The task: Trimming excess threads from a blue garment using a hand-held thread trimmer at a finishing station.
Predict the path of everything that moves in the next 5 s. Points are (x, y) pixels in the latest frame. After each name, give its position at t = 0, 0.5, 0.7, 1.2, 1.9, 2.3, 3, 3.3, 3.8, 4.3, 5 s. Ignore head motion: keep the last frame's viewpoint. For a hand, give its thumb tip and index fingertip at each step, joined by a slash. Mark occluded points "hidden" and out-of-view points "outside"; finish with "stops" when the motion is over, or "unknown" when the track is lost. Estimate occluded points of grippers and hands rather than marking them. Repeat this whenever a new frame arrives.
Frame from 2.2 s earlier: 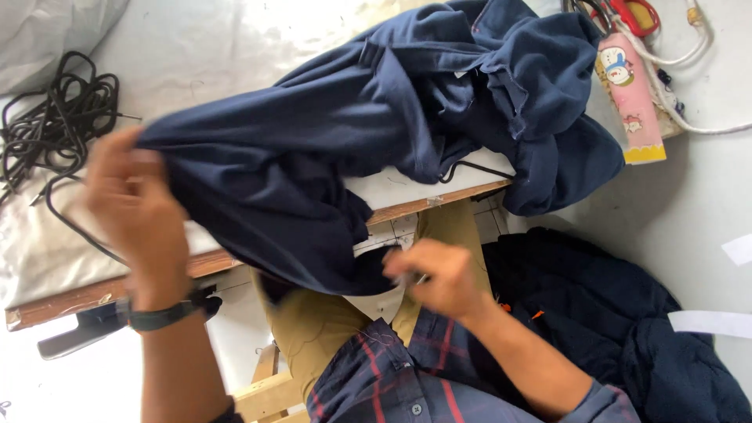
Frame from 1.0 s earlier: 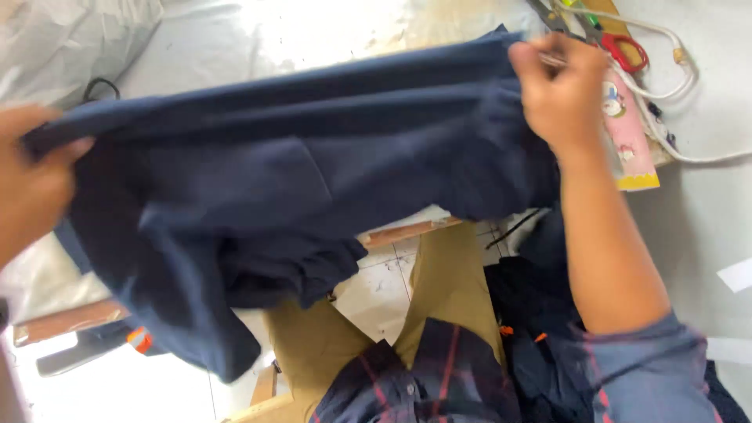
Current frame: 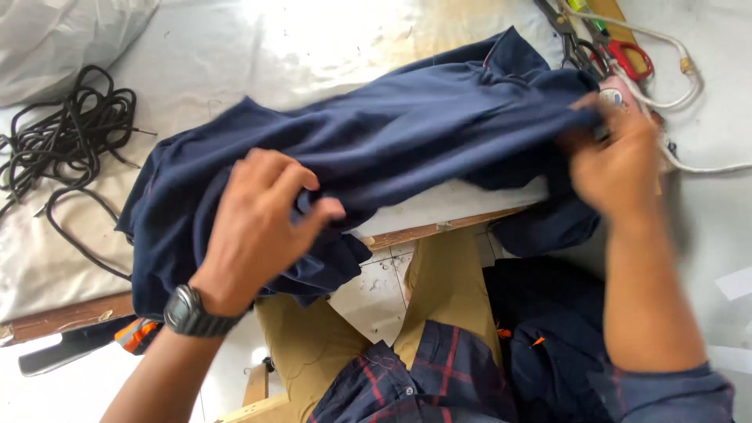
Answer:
navy blue garment: (353, 159) (360, 151) (364, 161) (365, 152) (378, 134) (375, 137) (379, 140) (379, 140) (379, 140) (358, 163) (361, 167)
black thread snips: (604, 123) (643, 26) (511, 161) (464, 193) (454, 182) (455, 188) (448, 193) (453, 192) (455, 190) (444, 186) outside
left hand: (343, 206)/(308, 188) (319, 226)/(318, 199) (319, 223)/(321, 203) (427, 222)/(418, 189) (390, 157)/(393, 165) (384, 158)/(382, 180) (390, 158)/(390, 182) (388, 164)/(390, 175) (386, 160)/(387, 163) (284, 259)/(278, 257) outside
right hand: (562, 125)/(567, 111) (614, 48)/(624, 20) (468, 158)/(469, 139) (445, 187)/(445, 183) (423, 179)/(423, 179) (428, 181)/(424, 184) (424, 184)/(427, 197) (429, 175)/(437, 202) (426, 181)/(431, 200) (418, 176)/(421, 180) outside

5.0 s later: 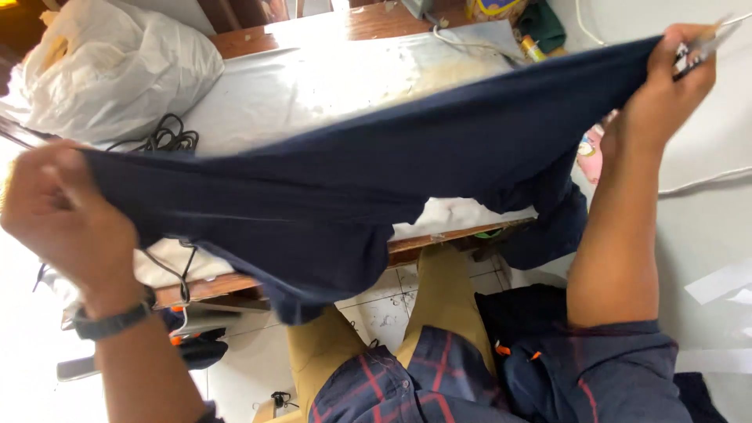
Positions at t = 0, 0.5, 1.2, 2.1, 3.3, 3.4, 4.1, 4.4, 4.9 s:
navy blue garment: (364, 170) (378, 173) (384, 176) (350, 180) (342, 172) (343, 170) (343, 167) (331, 183) (331, 183)
black thread snips: (698, 54) (535, 109) (609, 111) (483, 224) (500, 141) (502, 148) (457, 194) stops
left hand: (59, 149)/(88, 159) (255, 174)/(252, 154) (193, 208)/(198, 209) (406, 246)/(395, 242) (358, 192)/(342, 183) (356, 193)/(349, 187) (360, 178)/(356, 176) (336, 174)/(337, 178) (352, 168)/(352, 171)
right hand: (672, 34)/(668, 40) (492, 109)/(504, 117) (587, 96)/(569, 99) (451, 226)/(483, 187) (460, 132)/(495, 109) (463, 139)/(495, 119) (427, 194)/(436, 195) (437, 191)/(443, 196) (431, 195)/(437, 203)

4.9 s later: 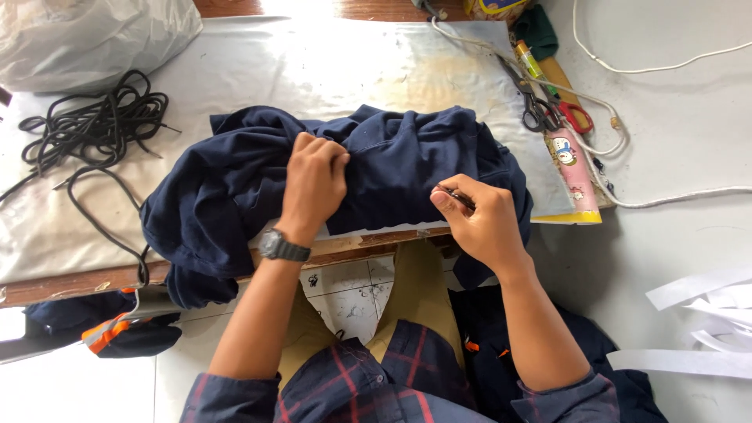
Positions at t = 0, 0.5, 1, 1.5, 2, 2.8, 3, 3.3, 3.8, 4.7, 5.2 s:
navy blue garment: (353, 162) (353, 162) (353, 162) (353, 162) (353, 162) (353, 162) (353, 162) (353, 162) (353, 162) (353, 162) (373, 163)
black thread snips: (458, 196) (407, 175) (364, 158) (425, 148) (404, 159) (478, 113) (487, 135) (476, 150) (429, 143) (544, 143) (545, 210)
left hand: (346, 156)/(346, 158) (327, 159)/(328, 164) (331, 159)/(331, 167) (366, 174)/(344, 142) (347, 146)/(343, 151) (390, 244)/(386, 256) (413, 216)/(420, 194) (410, 135)/(403, 137) (388, 105)/(379, 117) (404, 302)/(436, 264) (485, 202)/(481, 202)
right hand: (431, 192)/(436, 200) (399, 182)/(400, 170) (353, 161)/(355, 155) (406, 146)/(413, 140) (391, 161)/(397, 151) (467, 110)/(467, 106) (479, 132)/(479, 130) (467, 149)/(471, 144) (416, 145)/(424, 140) (531, 133)/(536, 130) (532, 202)/(534, 201)

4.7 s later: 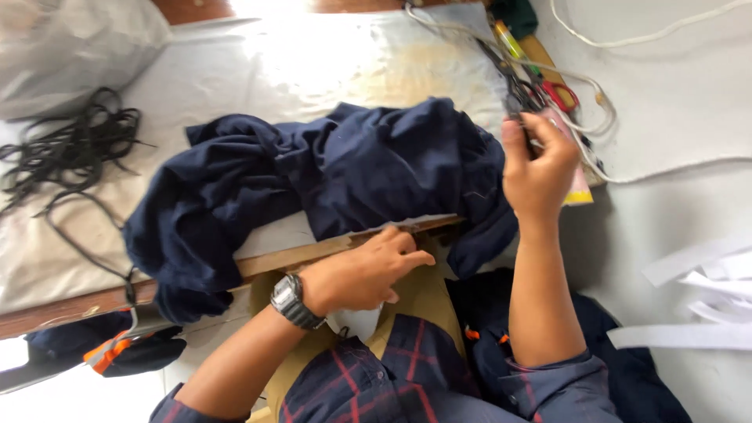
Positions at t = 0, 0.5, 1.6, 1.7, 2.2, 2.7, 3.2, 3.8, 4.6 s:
navy blue garment: (323, 170) (337, 170) (341, 166) (341, 166) (341, 166) (341, 166) (341, 166) (341, 166) (333, 165)
black thread snips: (524, 129) (531, 196) (476, 167) (480, 166) (478, 161) (477, 155) (507, 157) (499, 151) (476, 148)
left hand: (395, 303)/(424, 262) (470, 194)/(466, 194) (432, 138)/(428, 141) (426, 129)/(424, 134) (438, 152)/(430, 154) (430, 106)/(429, 120) (451, 149)/(451, 112) (452, 143)/(455, 121) (451, 116)/(437, 119)
right hand: (509, 121)/(514, 116) (517, 190)/(520, 188) (461, 163)/(457, 162) (463, 161)/(460, 162) (464, 157)/(461, 157) (467, 150)/(463, 153) (496, 148)/(492, 151) (490, 144)/(486, 149) (464, 147)/(470, 150)

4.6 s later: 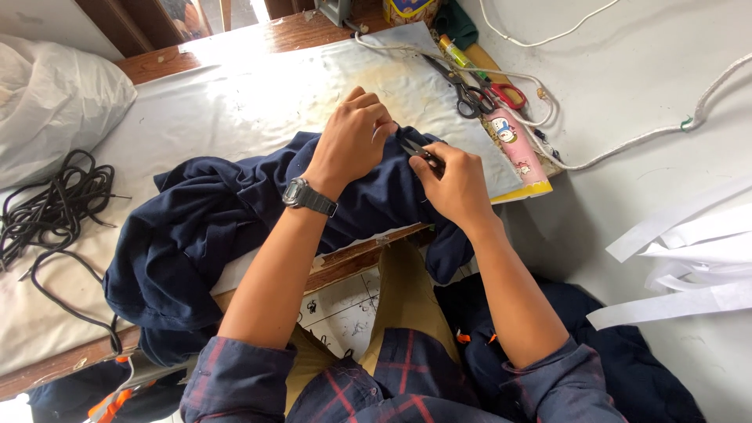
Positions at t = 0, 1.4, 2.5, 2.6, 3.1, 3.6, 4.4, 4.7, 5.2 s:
navy blue garment: (280, 190) (329, 180) (291, 176) (267, 181) (278, 189) (284, 188) (284, 188) (284, 188) (295, 174)
black thread snips: (423, 155) (526, 64) (451, 208) (451, 216) (450, 220) (407, 244) (410, 227) (397, 229) (383, 233)
left hand: (396, 129)/(383, 134) (90, 183)/(79, 142) (129, 198)/(139, 197) (146, 191)/(149, 188) (332, 247)/(304, 233) (339, 189)/(336, 193) (319, 339)/(345, 332) (336, 236)/(338, 215) (322, 207)/(320, 213)
right hand: (410, 156)/(419, 158) (516, 76)/(498, 65) (435, 225)/(437, 194) (438, 227)/(430, 191) (433, 236)/(431, 212) (387, 253)/(388, 240) (395, 228)/(397, 228) (381, 231)/(383, 228) (369, 239)/(369, 225)

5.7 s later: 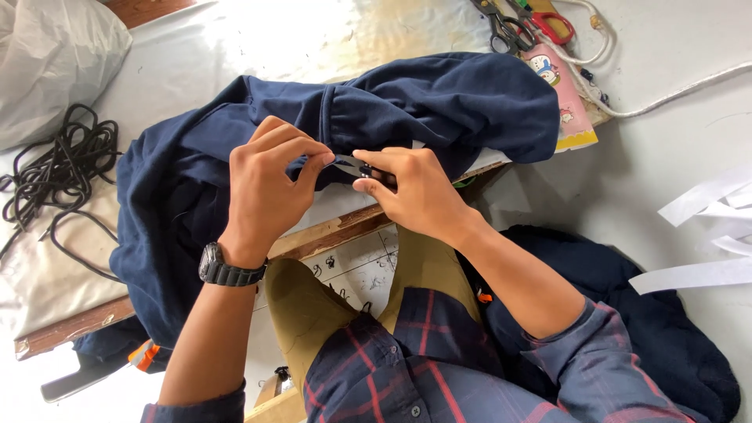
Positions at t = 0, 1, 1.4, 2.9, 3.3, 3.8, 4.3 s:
black thread snips: (367, 170) (396, 172) (367, 184) (383, 197) (421, 179) (413, 176) (365, 190)
left hand: (333, 149)/(328, 158) (342, 189)/(328, 180) (316, 172)/(315, 178) (309, 191)/(317, 173) (314, 163)/(313, 155) (317, 152)/(320, 141) (333, 170)/(337, 155)
right hand: (359, 182)/(354, 157) (384, 179)/(383, 164) (360, 191)/(358, 173) (371, 209)/(376, 186) (399, 187)/(406, 193) (397, 182)/(401, 180) (360, 199)/(359, 192)

